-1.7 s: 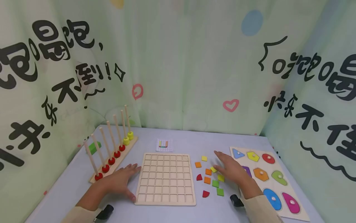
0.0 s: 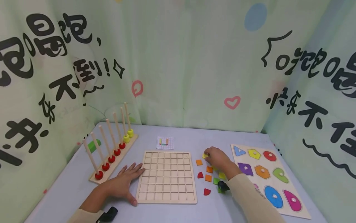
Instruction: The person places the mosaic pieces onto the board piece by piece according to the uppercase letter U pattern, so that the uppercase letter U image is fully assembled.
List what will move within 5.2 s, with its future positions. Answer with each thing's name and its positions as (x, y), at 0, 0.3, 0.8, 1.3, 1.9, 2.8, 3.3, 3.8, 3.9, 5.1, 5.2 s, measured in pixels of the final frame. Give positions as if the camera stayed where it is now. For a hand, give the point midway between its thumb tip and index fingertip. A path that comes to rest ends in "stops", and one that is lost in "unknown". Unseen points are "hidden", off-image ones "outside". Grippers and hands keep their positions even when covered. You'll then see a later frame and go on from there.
yellow square mosaic tile: (205, 156) (205, 154) (199, 154) (185, 156) (170, 157) (158, 160) (154, 159) stops
right hand: (209, 156) (208, 154) (202, 153) (189, 155) (174, 157) (162, 159) (159, 159) (158, 159) (158, 159) (171, 157) (174, 158)

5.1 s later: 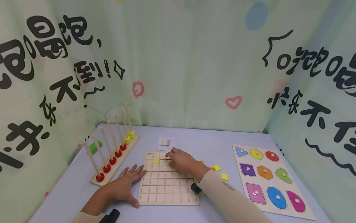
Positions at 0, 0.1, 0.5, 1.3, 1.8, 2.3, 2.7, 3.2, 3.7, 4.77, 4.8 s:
yellow square mosaic tile: (217, 168) (217, 168) (217, 168) (217, 168) (217, 168) (216, 167) (217, 167) (216, 165) (213, 163) (186, 165) (185, 165)
right hand: (172, 158) (175, 158) (188, 161) (209, 165) (217, 166) (218, 167) (219, 167) (217, 166) (213, 164) (189, 165) (188, 165)

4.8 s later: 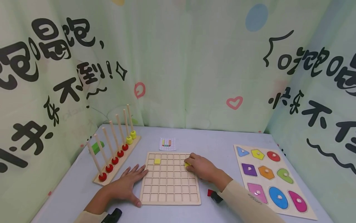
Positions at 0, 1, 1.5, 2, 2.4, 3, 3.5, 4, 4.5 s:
yellow square mosaic tile: (187, 165) (168, 164) (161, 165) (157, 166) stops
right hand: (190, 165) (172, 163) (164, 164) (161, 165) (159, 166) (159, 166) (159, 166) (160, 166) (172, 165)

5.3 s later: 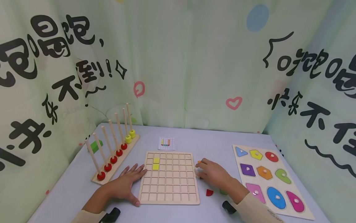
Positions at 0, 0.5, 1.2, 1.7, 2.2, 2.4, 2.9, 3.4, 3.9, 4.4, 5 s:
yellow square mosaic tile: hidden hidden (224, 176) (224, 175) (221, 174) (218, 174) (208, 172) (200, 173) (189, 174) (179, 174) (166, 176)
right hand: (201, 170) (217, 173) (225, 177) (226, 176) (223, 173) (220, 172) (210, 171) (202, 172) (193, 172) (183, 173) (169, 175)

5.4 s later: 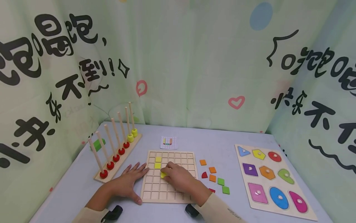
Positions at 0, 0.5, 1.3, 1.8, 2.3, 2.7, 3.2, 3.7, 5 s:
yellow square mosaic tile: (163, 175) (159, 174) stops
right hand: (167, 173) (164, 172) (161, 171) (161, 170) (161, 171) (161, 171) (165, 172) (179, 172) (210, 182)

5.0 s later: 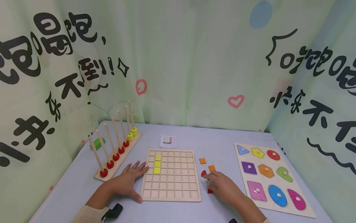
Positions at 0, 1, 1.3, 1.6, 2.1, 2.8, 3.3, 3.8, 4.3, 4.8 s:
red quarter-circle mosaic tile: (210, 191) (210, 191) (210, 188) (210, 188) (210, 187) (203, 183) (191, 181) (183, 181) (174, 180) (166, 178)
right hand: (209, 181) (212, 186) (212, 187) (213, 187) (213, 187) (205, 183) (194, 180) (185, 180) (177, 179) (169, 178)

